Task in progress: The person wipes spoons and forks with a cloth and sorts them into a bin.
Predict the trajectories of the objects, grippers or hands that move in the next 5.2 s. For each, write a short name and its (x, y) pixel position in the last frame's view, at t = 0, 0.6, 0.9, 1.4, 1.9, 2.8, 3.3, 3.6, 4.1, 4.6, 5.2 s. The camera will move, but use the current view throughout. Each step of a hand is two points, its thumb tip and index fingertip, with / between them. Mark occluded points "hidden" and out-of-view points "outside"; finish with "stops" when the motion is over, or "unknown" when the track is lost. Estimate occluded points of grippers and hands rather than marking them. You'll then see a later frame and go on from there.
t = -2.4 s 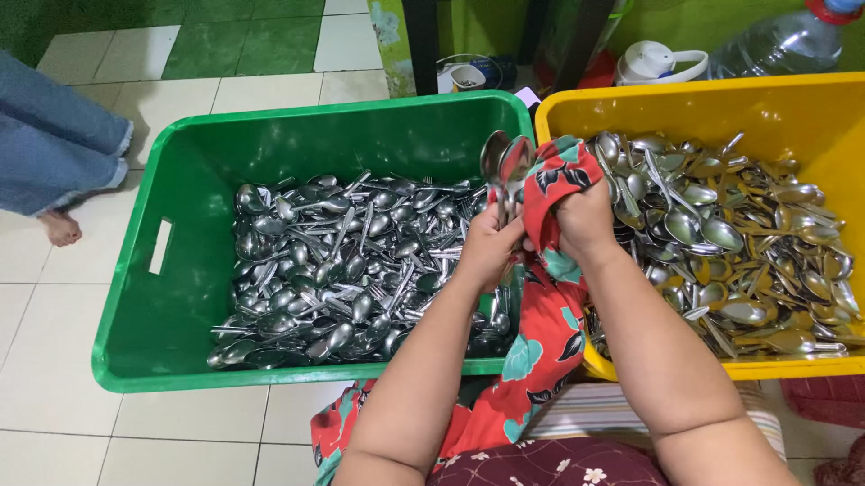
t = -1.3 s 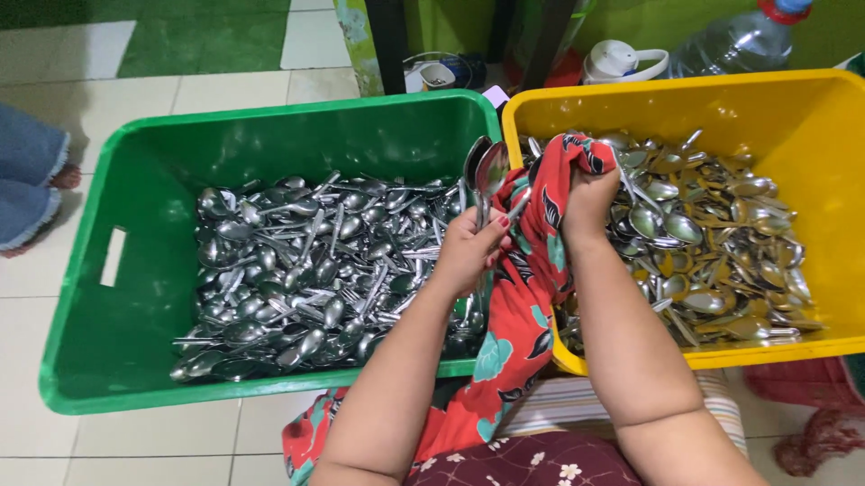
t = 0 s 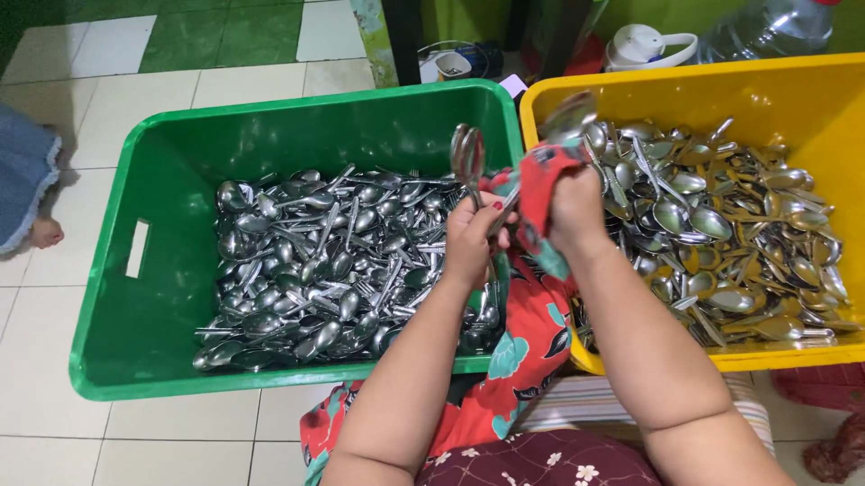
metal spoon: (551, 146) (562, 94) (699, 144) hidden hidden hidden hidden hidden hidden hidden hidden
metal spoon: (472, 167) (457, 166) (472, 168) (512, 154) (532, 196) (539, 179) (527, 141) (574, 145) (544, 84) (672, 210) (672, 210)
metal spoon: (462, 165) (447, 164) (461, 164) (462, 165) (498, 174) (491, 178) (466, 174) (465, 172) (447, 175) (503, 263) (505, 210)
left hand: (496, 205)/(499, 205) (497, 205)/(487, 210) (482, 204)/(503, 184) (502, 200)/(510, 196) (519, 218)/(518, 227) (518, 214)/(512, 232) (498, 207)/(495, 220) (503, 215)/(505, 211) (490, 204)/(484, 214) (510, 220)/(516, 247) (513, 222)/(526, 233)
right hand: (542, 158)/(532, 154) (506, 183)/(505, 167) (597, 138)/(596, 135) (549, 155)/(547, 135) (565, 150)/(558, 139) (589, 143)/(581, 134) (516, 178)/(511, 176) (584, 138)/(567, 136) (504, 183)/(503, 170) (512, 184)/(512, 157) (530, 168)/(530, 144)

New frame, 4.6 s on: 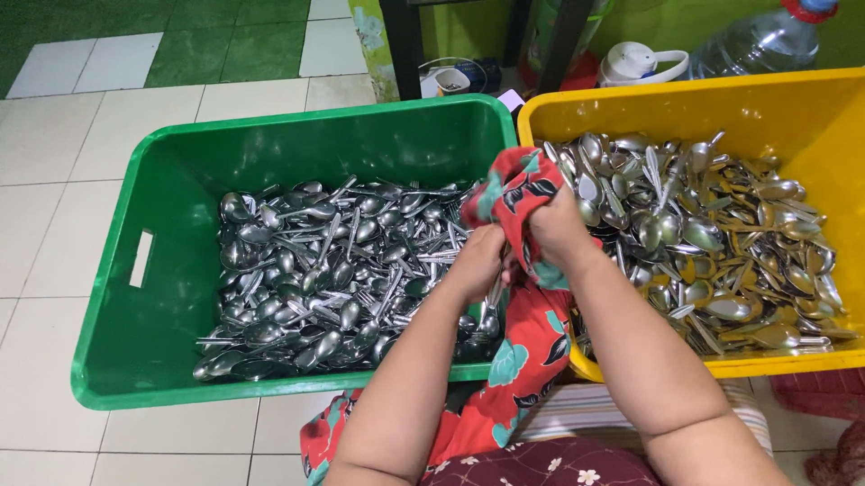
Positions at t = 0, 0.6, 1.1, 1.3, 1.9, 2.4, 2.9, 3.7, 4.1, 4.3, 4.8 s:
red floral cloth: (530, 304) (529, 300) (531, 302) (529, 300) (532, 302) (530, 306) (536, 295) (521, 283) (514, 271) (519, 271) (520, 275)
metal spoon: (500, 270) (501, 218) (534, 201) (519, 194) (560, 163) (564, 138) hidden hidden hidden hidden hidden
left hand: (506, 228)/(512, 255) (508, 231)/(522, 241) (517, 234)/(519, 253) (509, 226)/(512, 248) (497, 217)/(504, 221) (487, 207)/(483, 223) (440, 191)/(435, 191) (382, 232)/(376, 233) (387, 243)/(384, 237) (380, 249)/(378, 240) (403, 260)/(399, 234)
right hand: (507, 193)/(507, 167) (524, 178)/(524, 155) (580, 155)/(580, 148) (540, 167)/(541, 159) (573, 158)/(566, 150) (503, 197)/(500, 187) (607, 154)/(594, 157) (560, 180)/(546, 167) (545, 174)/(534, 178) (557, 171)/(541, 168) (560, 172)/(542, 160)

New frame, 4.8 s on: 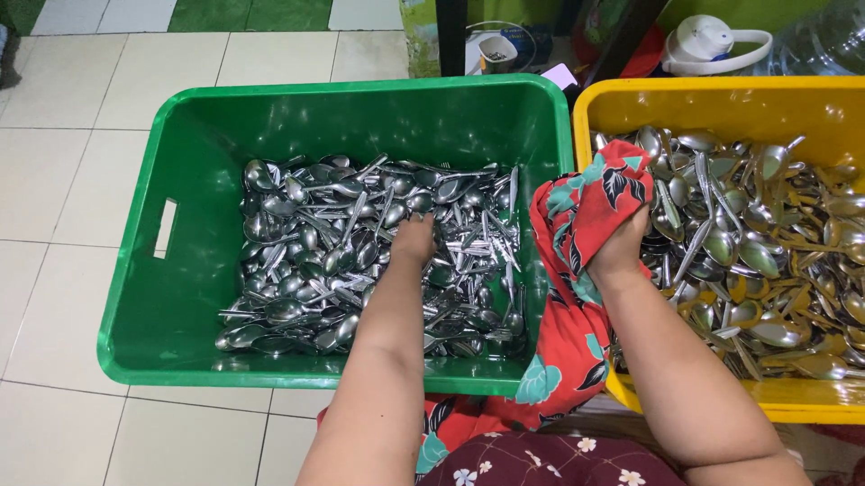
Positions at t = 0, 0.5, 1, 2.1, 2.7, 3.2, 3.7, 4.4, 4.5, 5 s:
bunch of metal spoons: hidden hidden hidden (408, 218) (404, 239) (412, 251) (416, 249) (410, 204) (411, 193) (399, 192)
left hand: (431, 247)/(427, 219) (409, 209)/(406, 204) (401, 196)/(393, 196) (381, 181)/(378, 180) (394, 211)/(399, 214) (402, 238)/(394, 235) (413, 246)/(381, 243) (413, 211)/(392, 214) (411, 202)/(393, 203) (371, 175)/(373, 170)
right hand: (629, 176)/(608, 161) (620, 177)/(610, 158) (613, 177)/(604, 164) (611, 176)/(603, 163) (616, 172)/(606, 159) (616, 173)/(610, 154) (603, 169)/(602, 150) (608, 167)/(601, 150) (610, 166)/(602, 151) (603, 169)/(602, 155)

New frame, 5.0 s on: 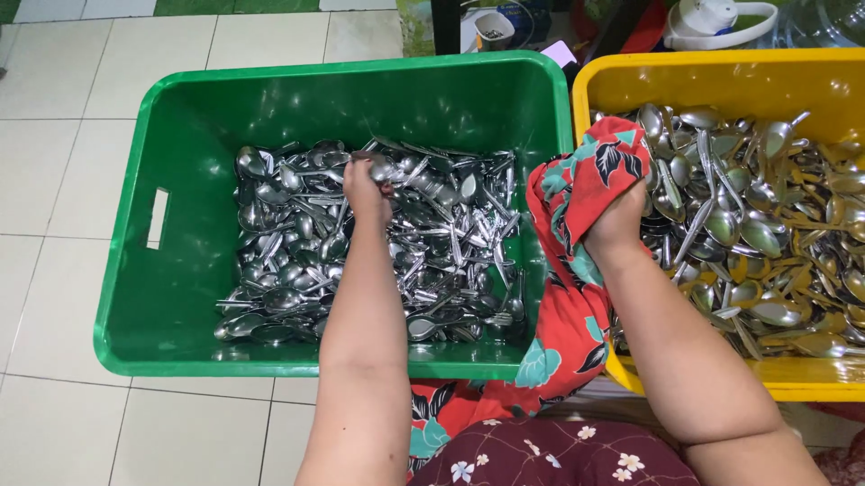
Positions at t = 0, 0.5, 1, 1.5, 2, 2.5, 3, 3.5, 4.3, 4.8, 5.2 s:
bunch of metal spoons: (395, 178) (410, 220) (421, 235) (394, 160) (438, 249) (443, 250) (395, 182) (412, 219) (454, 202) (433, 212) (428, 223)
left hand: (366, 162)/(367, 156) (401, 212)/(402, 215) (418, 229)/(405, 223) (387, 141)/(382, 149) (447, 253)/(427, 246) (428, 224)/(414, 224) (365, 160)/(366, 159) (400, 176)/(396, 181) (451, 208)/(436, 189) (436, 227)/(425, 207) (423, 242)/(418, 226)

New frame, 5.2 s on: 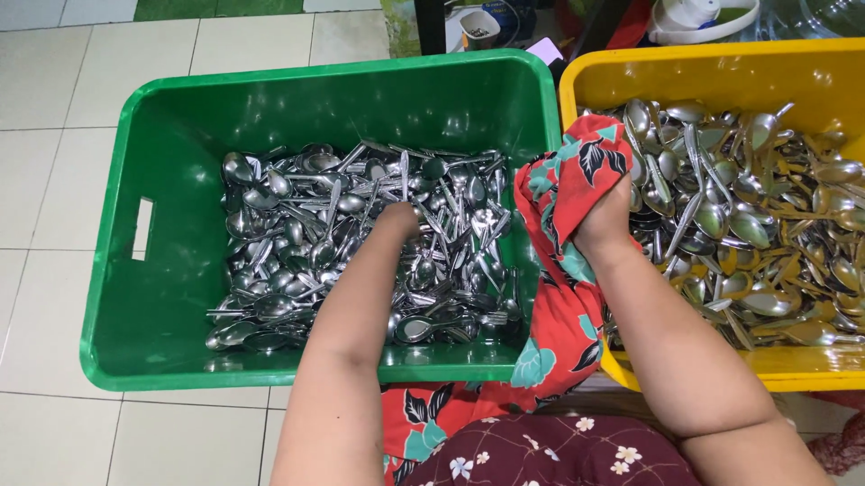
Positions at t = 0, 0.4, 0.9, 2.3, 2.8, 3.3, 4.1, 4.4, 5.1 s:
bunch of metal spoons: (419, 223) (424, 226) (430, 229) (385, 179) (387, 218) (424, 179) (391, 215) (373, 264) (415, 201)
left hand: (415, 243)/(409, 227) (416, 233)/(426, 223) (424, 233)/(429, 233) (342, 152)/(351, 153) (385, 181)/(384, 175) (438, 182)/(435, 165) (386, 197)/(340, 150) (403, 249)/(397, 240) (430, 200)/(422, 188)

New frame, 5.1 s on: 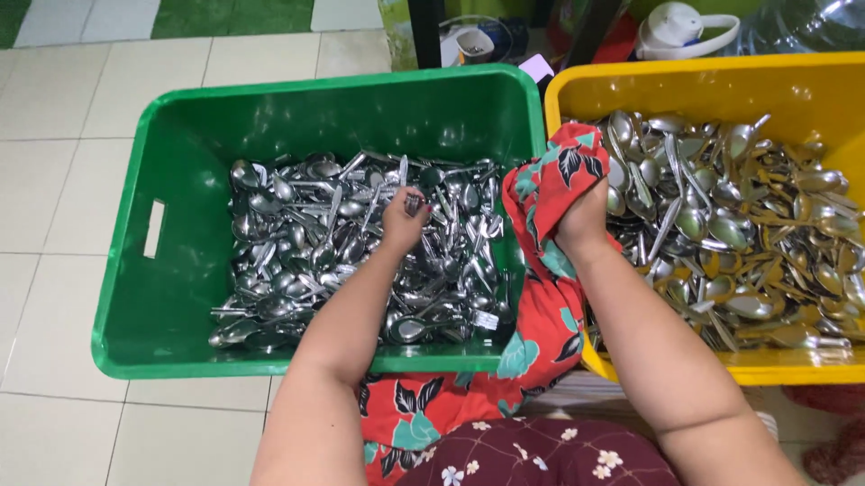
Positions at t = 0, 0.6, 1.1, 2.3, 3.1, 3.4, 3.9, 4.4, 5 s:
red floral cloth: (546, 277) (543, 274) (544, 273) (544, 270) (546, 268) (546, 273) (544, 285) (543, 285) (549, 297)
bunch of metal spoons: (416, 213) (452, 256) (492, 279) (486, 292) (465, 218) (442, 192) (429, 189) (442, 213) (457, 183)
left hand: (431, 213)/(423, 201) (443, 266)/(458, 244) (494, 274)/(503, 269) (478, 306)/(478, 297) (466, 223)/(468, 210) (445, 168)/(437, 158) (455, 171)/(426, 144) (435, 174)/(438, 167) (438, 183)/(405, 134)
right hand: (575, 151)/(564, 142) (577, 152)/(565, 144) (567, 158)/(563, 137) (568, 154)/(560, 139) (564, 154)/(558, 141) (566, 156)/(559, 140) (575, 156)/(563, 143) (520, 210)/(530, 173) (475, 233)/(471, 221)

